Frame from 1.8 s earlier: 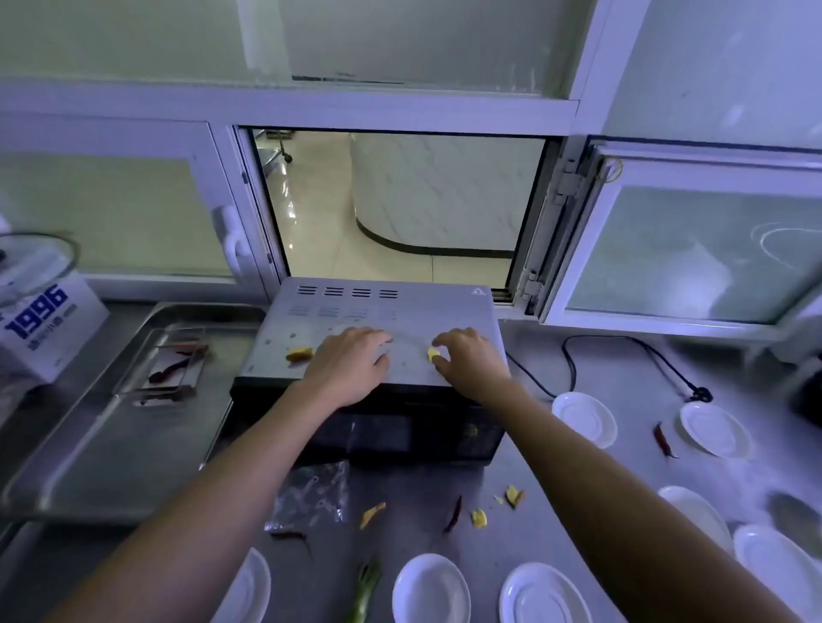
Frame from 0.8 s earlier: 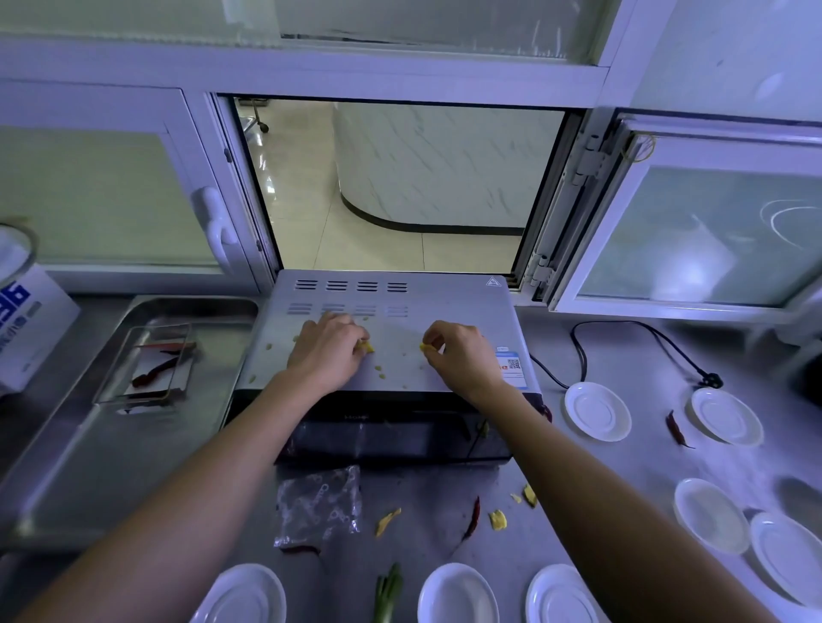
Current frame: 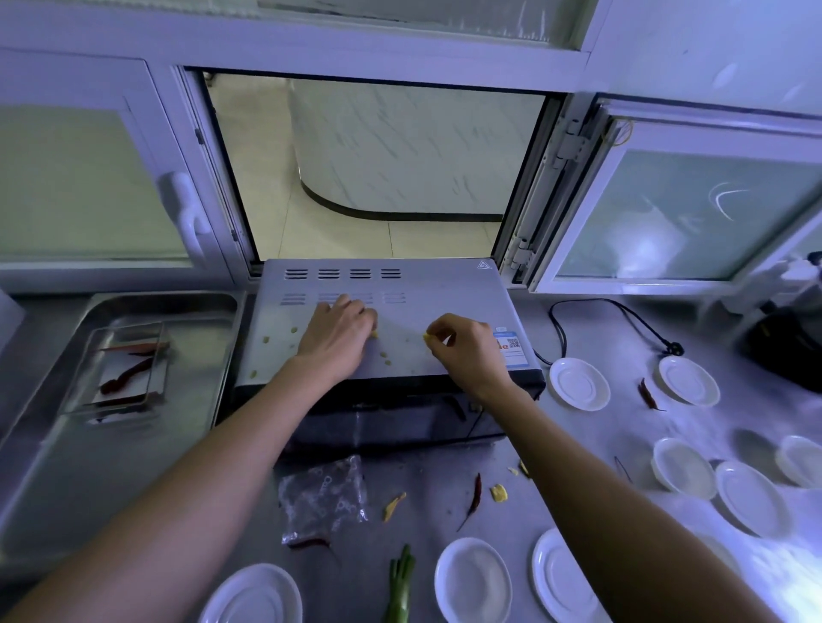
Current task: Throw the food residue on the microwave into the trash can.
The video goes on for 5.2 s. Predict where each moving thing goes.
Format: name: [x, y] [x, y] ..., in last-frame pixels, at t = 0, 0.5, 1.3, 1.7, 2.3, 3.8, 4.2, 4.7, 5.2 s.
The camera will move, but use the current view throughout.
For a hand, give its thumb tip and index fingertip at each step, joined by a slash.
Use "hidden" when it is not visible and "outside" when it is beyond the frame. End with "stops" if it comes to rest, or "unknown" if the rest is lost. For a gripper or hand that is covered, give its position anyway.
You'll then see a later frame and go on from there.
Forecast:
small yellow food scrap: [374, 334] [503, 358] outside outside outside outside outside hidden hidden
small yellow food scrap: [428, 337] [553, 365] outside outside outside outside hidden hidden hidden
left hand: [357, 327]/[369, 325] [494, 354]/[500, 354] outside outside outside outside outside outside outside
right hand: [430, 337]/[430, 338] [554, 366]/[555, 369] outside outside outside outside outside outside outside

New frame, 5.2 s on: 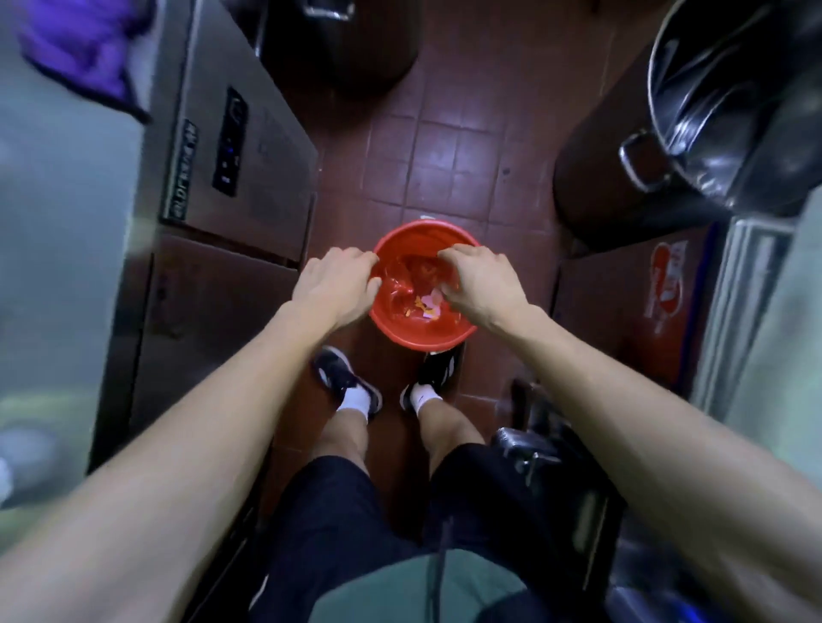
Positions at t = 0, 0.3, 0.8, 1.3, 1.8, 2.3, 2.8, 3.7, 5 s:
left hand: [378, 279]/[371, 262] [291, 306]/[282, 276] outside outside outside outside outside outside outside
right hand: [443, 285]/[441, 258] [378, 287]/[361, 243] [38, 598]/outside outside outside outside outside outside outside

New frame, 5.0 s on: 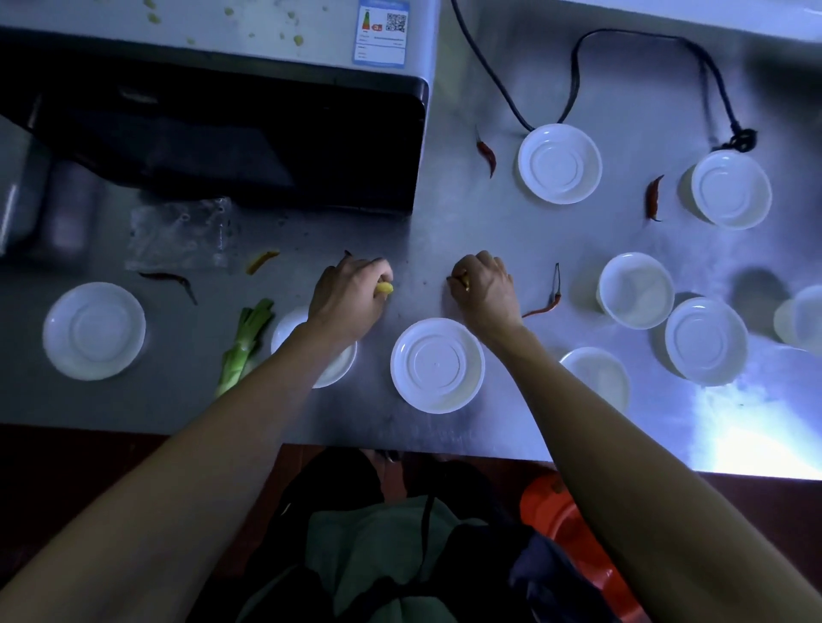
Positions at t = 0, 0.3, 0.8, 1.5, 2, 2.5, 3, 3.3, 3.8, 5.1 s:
yellow food chunk: [384, 288] [417, 290] [490, 349] [702, 599] outside [655, 599] [601, 546] [595, 545] [603, 559] hidden
yellow-brown peel piece: [462, 280] [495, 301] [559, 412] outside outside outside [597, 578] [581, 557] hidden hidden
left hand: [377, 290]/[382, 284] [413, 291]/[420, 286] [486, 355]/[496, 352] [711, 621]/[719, 617] outside [659, 606]/[663, 605] [603, 550]/[607, 548] [596, 544]/[598, 544] [605, 557]/[603, 550] outside/[799, 613]
right hand: [461, 280]/[463, 281] [489, 301]/[492, 301] [546, 404]/[552, 408] outside outside outside [601, 574]/[598, 575] [588, 565]/[588, 565] [594, 577]/[596, 573] outside

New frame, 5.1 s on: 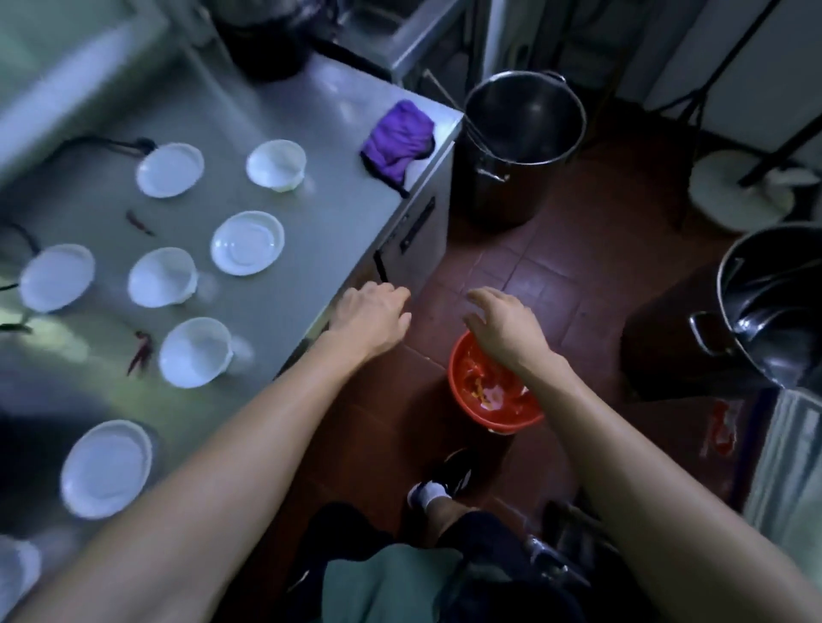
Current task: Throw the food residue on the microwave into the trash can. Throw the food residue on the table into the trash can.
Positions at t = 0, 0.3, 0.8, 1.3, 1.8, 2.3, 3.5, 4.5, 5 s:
left hand: [409, 311]/[402, 295] [264, 363]/[262, 341] outside outside outside outside outside outside outside
right hand: [469, 315]/[469, 294] [356, 344]/[356, 317] [82, 515]/[80, 479] outside outside outside outside outside outside

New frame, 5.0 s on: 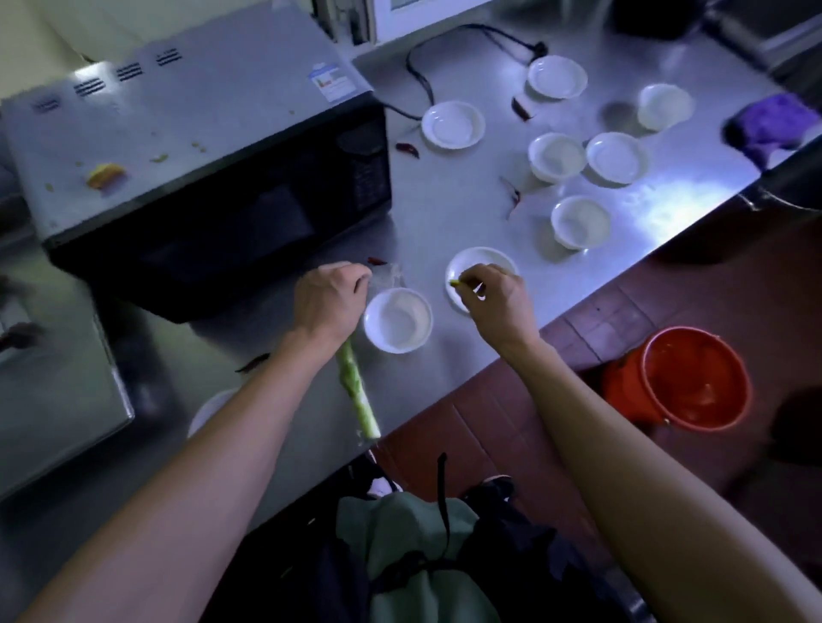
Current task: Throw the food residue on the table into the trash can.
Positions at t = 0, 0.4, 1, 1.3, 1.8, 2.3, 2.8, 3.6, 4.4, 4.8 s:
thin yellow peel strip: [456, 283] [665, 338] outside outside outside [780, 368] [722, 379] [687, 384] hidden hidden
clear plastic wrapper: [384, 276] [574, 300] [763, 387] [795, 379] [763, 338] [716, 354] [674, 371] [648, 395] stops
left hand: [360, 279]/[363, 284] [578, 296]/[569, 299] [796, 382]/[792, 379] outside [799, 313]/[796, 316] [757, 334]/[756, 336] [705, 356]/[706, 357] [677, 373]/[674, 368] [693, 373]/[687, 366] [747, 345]/[740, 337]
right hand: [458, 285]/[464, 290] [670, 345]/[673, 348] outside outside outside [784, 369]/[782, 373] [727, 381]/[724, 383] [691, 387]/[688, 386] [709, 382]/[707, 381] [776, 371]/[768, 368]

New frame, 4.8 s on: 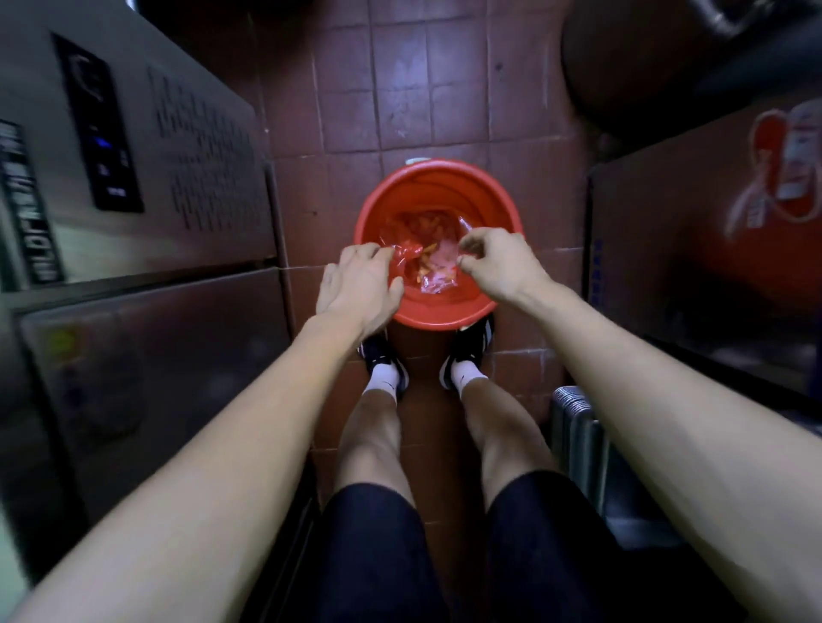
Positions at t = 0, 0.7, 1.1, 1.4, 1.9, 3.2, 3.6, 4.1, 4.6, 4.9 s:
left hand: [400, 277]/[389, 248] [110, 374]/[33, 274] outside unknown
right hand: [463, 259]/[457, 252] [343, 291]/[269, 182] unknown

